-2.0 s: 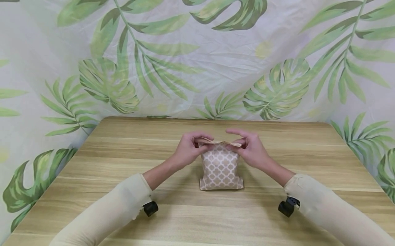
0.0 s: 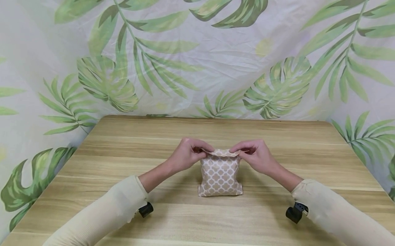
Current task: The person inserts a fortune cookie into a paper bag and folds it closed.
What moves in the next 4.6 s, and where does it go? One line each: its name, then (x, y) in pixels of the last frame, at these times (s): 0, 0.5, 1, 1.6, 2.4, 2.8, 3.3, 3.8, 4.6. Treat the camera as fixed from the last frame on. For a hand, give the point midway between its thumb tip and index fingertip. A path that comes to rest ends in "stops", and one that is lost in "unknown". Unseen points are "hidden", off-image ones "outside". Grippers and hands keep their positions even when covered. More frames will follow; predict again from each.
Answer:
left hand: (203, 152) (204, 153) (210, 152) (212, 153) (205, 152) (205, 152) (220, 151) (223, 150) (224, 152)

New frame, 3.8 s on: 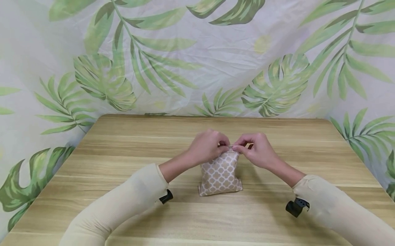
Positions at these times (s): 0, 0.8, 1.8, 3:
left hand: (222, 148) (222, 150) (205, 150) (200, 148)

